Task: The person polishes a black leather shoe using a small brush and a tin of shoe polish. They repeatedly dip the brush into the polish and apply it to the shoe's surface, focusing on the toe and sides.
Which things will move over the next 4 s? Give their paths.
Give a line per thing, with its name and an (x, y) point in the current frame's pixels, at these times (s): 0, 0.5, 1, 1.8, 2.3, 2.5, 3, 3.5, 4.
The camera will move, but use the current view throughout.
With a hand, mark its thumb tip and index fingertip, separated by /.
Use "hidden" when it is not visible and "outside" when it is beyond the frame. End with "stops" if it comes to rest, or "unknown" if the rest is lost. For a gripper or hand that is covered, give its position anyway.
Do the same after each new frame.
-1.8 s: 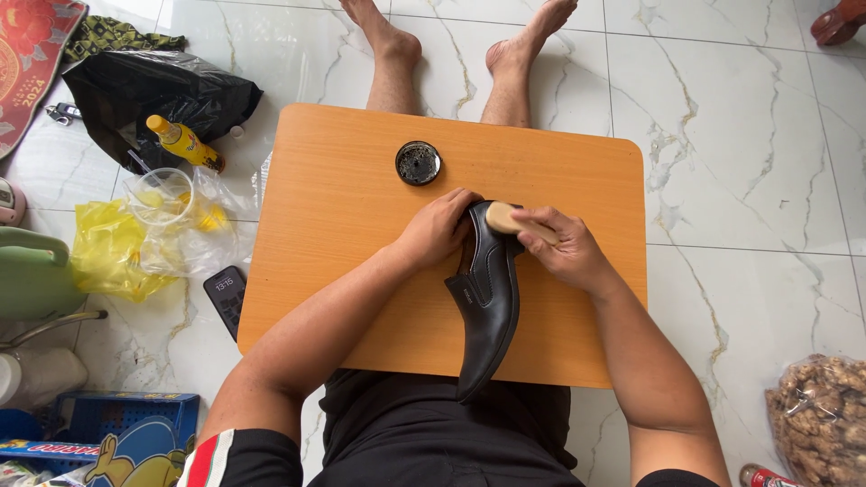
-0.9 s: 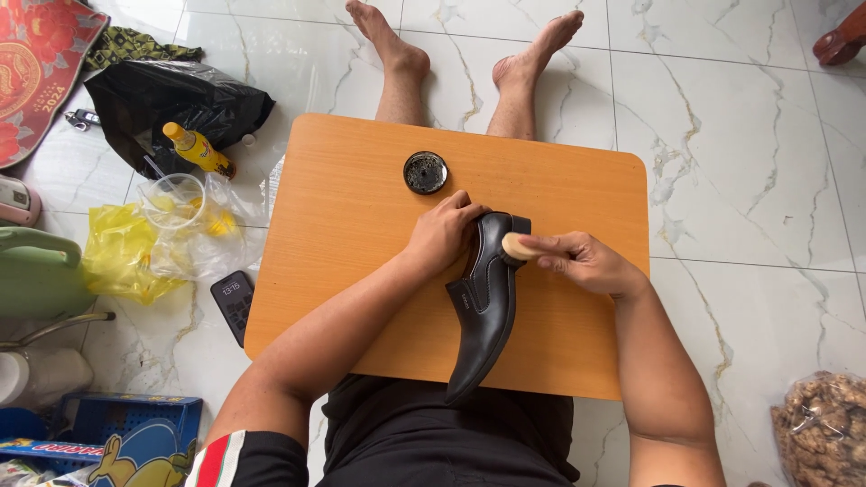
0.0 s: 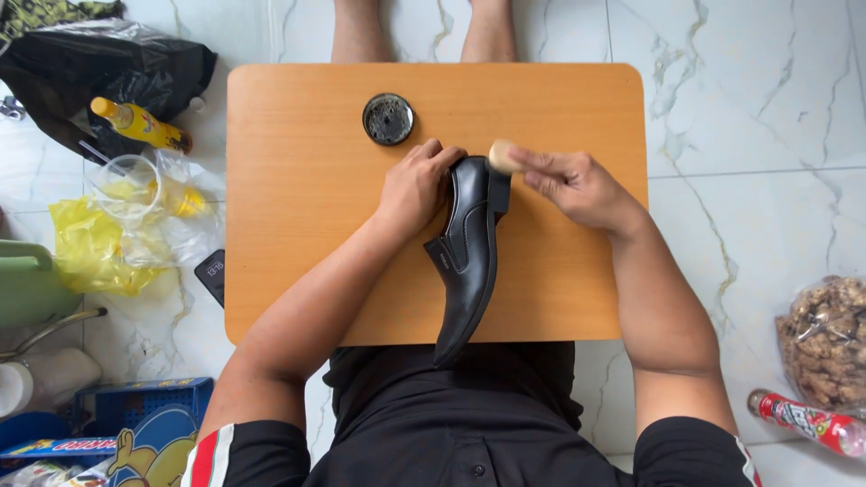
small wooden brush: (510, 158) (510, 178) (518, 167) (517, 189) (515, 168) (514, 152) (511, 199) (502, 168) (492, 150)
right hand: (530, 177)/(508, 153) (534, 190)/(513, 171) (541, 186)/(521, 158) (538, 204)/(518, 183) (539, 186)/(519, 162) (533, 171)/(515, 142) (536, 212)/(509, 190) (520, 188)/(499, 158) (510, 170)/(494, 136)

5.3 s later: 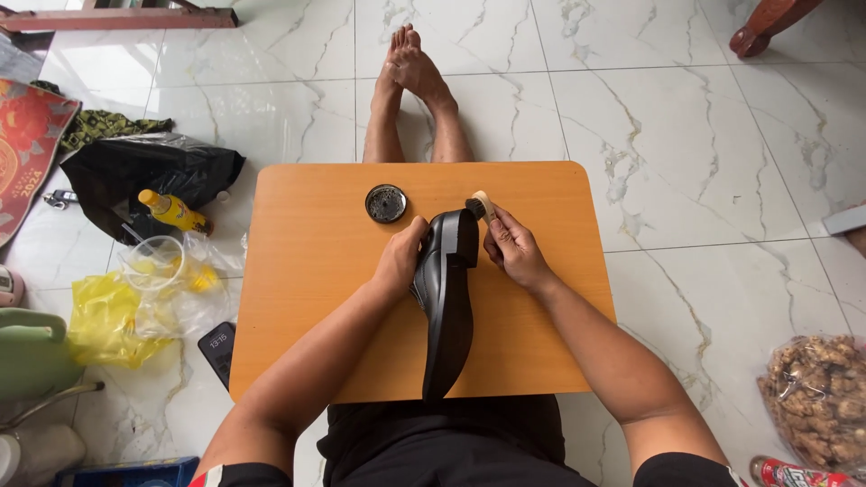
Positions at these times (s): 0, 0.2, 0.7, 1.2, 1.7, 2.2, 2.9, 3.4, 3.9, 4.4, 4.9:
black leather shoe: (444, 300) (445, 305) (435, 312) (434, 311) (453, 281) (447, 280) (456, 285) (454, 292) stops
small wooden brush: (483, 210) (479, 209) (468, 223) (482, 226) (491, 213) (478, 239) (488, 209) (466, 242) (476, 232) stops
left hand: (428, 237)/(424, 241) (437, 243)/(435, 244) (445, 256)/(442, 250) (448, 255)/(447, 246) (424, 225)/(432, 194) (409, 231)/(414, 192) (414, 238)/(420, 198) (411, 240)/(421, 208) (409, 244)/(423, 207) stops
right hand: (496, 221)/(481, 203) (496, 221)/(477, 215) (486, 217)/(471, 222) (501, 227)/(486, 212) (501, 225)/(495, 196) (485, 239)/(470, 214) (497, 228)/(492, 202) (479, 264)/(469, 228) (481, 246)/(470, 217) (485, 251)/(472, 229) (479, 249)/(470, 235)

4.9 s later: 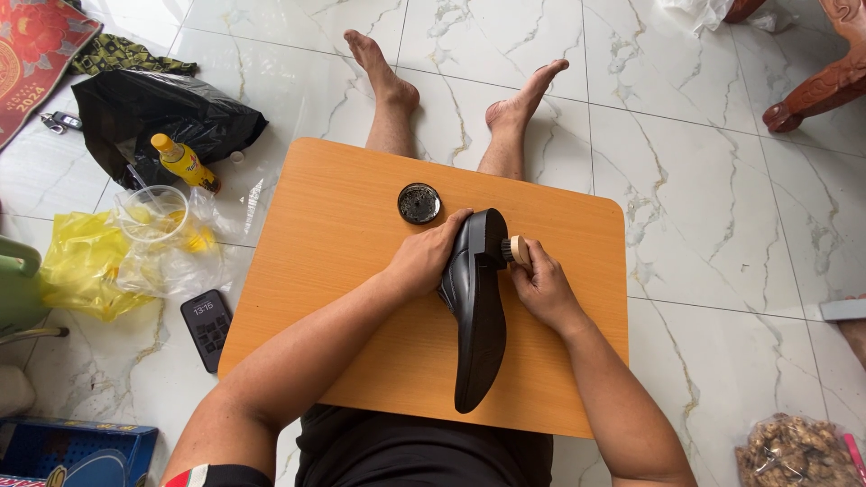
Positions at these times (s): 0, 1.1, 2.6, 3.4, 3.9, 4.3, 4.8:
black leather shoe: (476, 307) (476, 309) (477, 306) (478, 316) (473, 322) (483, 328) (464, 323)
small wooden brush: (517, 252) (518, 255) (522, 261) (529, 266) (517, 270) (514, 270) (506, 271)
left hand: (442, 248)/(468, 211) (445, 249)/(468, 214) (448, 245)/(469, 214) (453, 257)/(484, 221) (456, 253)/(477, 232) (483, 256)/(471, 224) (467, 242)/(465, 224)
right hand: (515, 268)/(509, 251) (514, 268)/(511, 256) (517, 266)/(516, 235) (511, 263)/(509, 230) (510, 278)/(508, 229) (507, 285)/(506, 229) (492, 276)/(498, 243)

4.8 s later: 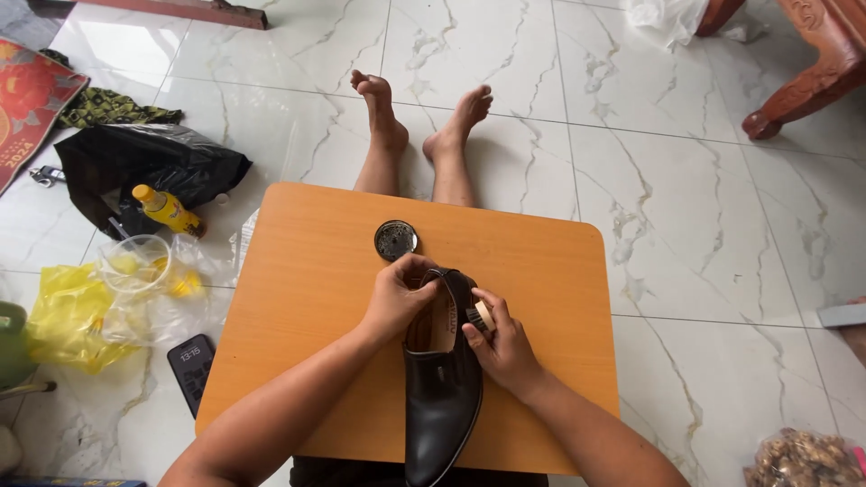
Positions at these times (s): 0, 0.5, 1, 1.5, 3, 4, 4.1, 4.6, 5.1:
black leather shoe: (442, 373) (419, 383) (411, 385) stops
small wooden brush: (480, 318) (479, 299) (474, 319) (471, 323) (464, 322) (478, 296) (481, 294) (479, 291) (484, 297)
left hand: (441, 287)/(438, 269) (448, 294)/(452, 283) (442, 298)/(451, 286) (432, 301)/(451, 289) stops
right hand: (466, 325)/(471, 288) (478, 305)/(475, 271) (465, 333)/(468, 292) (455, 336)/(457, 297) (453, 342)/(458, 294) (470, 310)/(475, 273) (477, 307)/(476, 273) (477, 303)/(473, 281) (476, 309)/(480, 278)

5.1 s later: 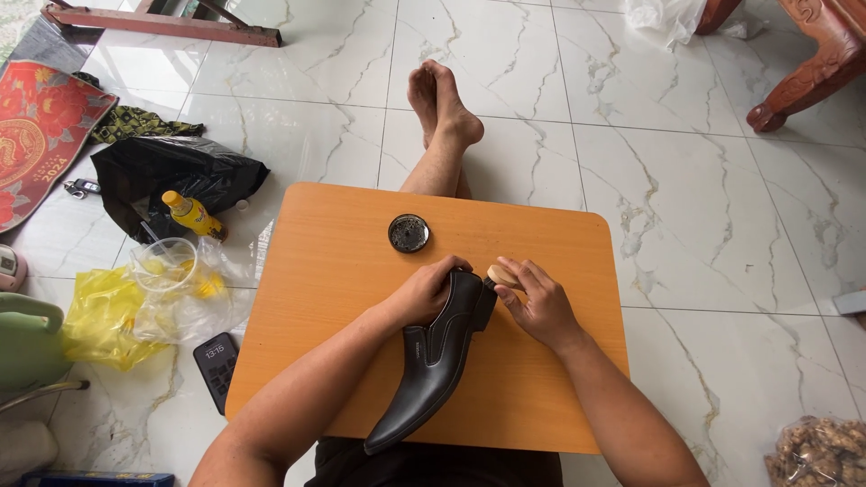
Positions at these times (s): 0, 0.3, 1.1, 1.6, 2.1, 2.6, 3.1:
small wooden brush: (501, 277) (473, 326) (462, 302) (455, 331) (450, 321) stops
right hand: (494, 289)/(496, 260) (473, 338)/(463, 304) (469, 320)/(463, 286) (462, 350)/(447, 317) (461, 341)/(447, 306) (472, 322)/(456, 301) (462, 331)/(451, 303)

